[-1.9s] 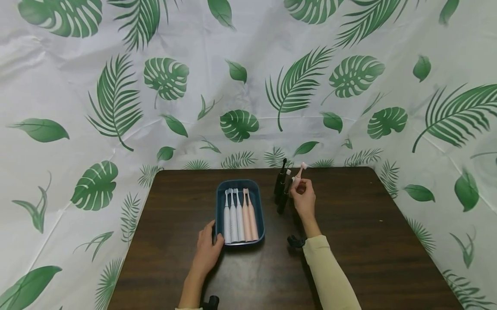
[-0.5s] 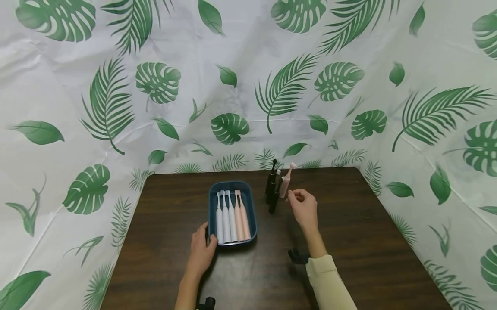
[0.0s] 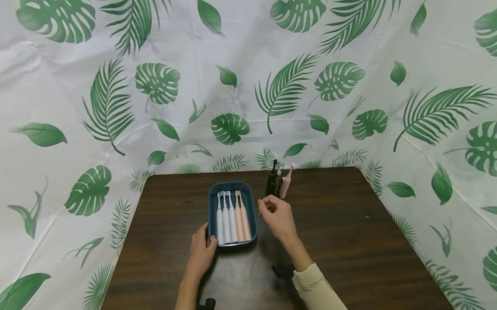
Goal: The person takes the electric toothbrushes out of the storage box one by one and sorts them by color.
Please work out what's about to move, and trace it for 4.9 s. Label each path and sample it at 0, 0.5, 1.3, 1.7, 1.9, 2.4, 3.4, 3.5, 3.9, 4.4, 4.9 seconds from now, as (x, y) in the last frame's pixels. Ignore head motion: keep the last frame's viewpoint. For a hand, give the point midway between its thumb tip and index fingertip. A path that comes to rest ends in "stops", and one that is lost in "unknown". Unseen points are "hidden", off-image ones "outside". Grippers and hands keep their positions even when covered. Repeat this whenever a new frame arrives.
pink electric toothbrush: (238, 220) (238, 220) (238, 220) (238, 220) (238, 220) (246, 211) (248, 206) (250, 205) (265, 203) (275, 203) (293, 200)
right hand: (261, 204) (235, 206) (235, 213) (238, 213) (239, 216) (240, 212) (239, 202) (241, 201) (255, 198) (267, 199) (289, 198)

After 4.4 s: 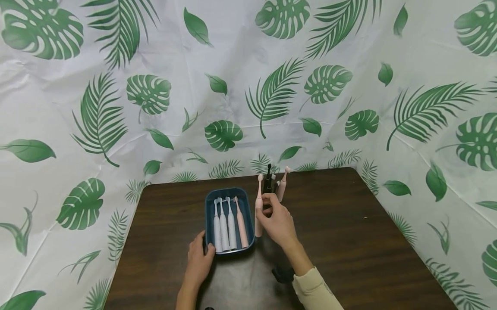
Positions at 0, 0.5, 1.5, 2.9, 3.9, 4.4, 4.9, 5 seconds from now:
pink electric toothbrush: (259, 208) (281, 204) (282, 195) stops
right hand: (261, 203) (283, 202) (286, 194) (286, 198) (257, 226) (246, 222) stops

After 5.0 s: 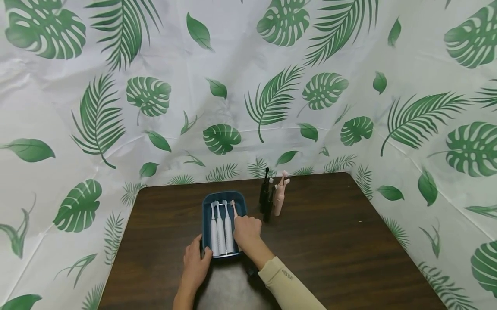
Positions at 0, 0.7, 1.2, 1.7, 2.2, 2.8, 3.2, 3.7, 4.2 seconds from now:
pink electric toothbrush: (237, 220) (237, 222) (234, 222) (235, 221) (234, 220) (233, 219) (232, 215) (239, 211) (253, 210)
right hand: (241, 228) (239, 227) (238, 229) (237, 228) (237, 228) (237, 224) (236, 221) (242, 216) (256, 215)

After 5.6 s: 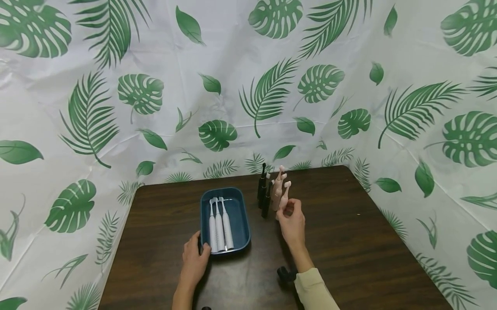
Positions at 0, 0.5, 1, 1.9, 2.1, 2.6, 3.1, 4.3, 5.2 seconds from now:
right hand: (285, 206) (284, 205) (285, 206) (286, 208) (286, 211) (274, 224) (260, 217) (227, 225) (228, 222)

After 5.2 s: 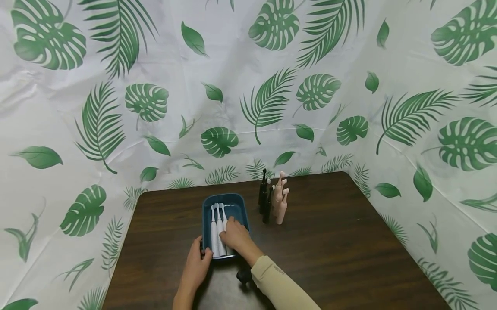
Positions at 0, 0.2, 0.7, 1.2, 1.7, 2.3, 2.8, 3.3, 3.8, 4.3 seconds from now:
white electric toothbrush: (226, 227) (226, 227) (226, 224) (230, 217) (238, 213) (249, 209) (260, 212) (271, 215) (289, 216) (296, 210)
right hand: (230, 226) (229, 225) (230, 222) (232, 218) (239, 212) (251, 208) (262, 212) (275, 216) (292, 216) (299, 210)

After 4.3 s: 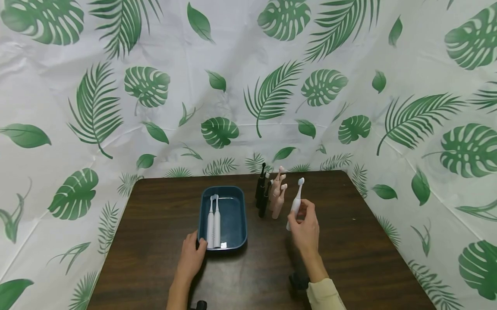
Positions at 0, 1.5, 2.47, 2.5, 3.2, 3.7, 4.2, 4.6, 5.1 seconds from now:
white electric toothbrush: (295, 207) (291, 183) stops
right hand: (298, 206) (294, 183) (294, 185) (294, 185) (302, 189) (300, 193) (269, 207) (244, 214) (230, 219)

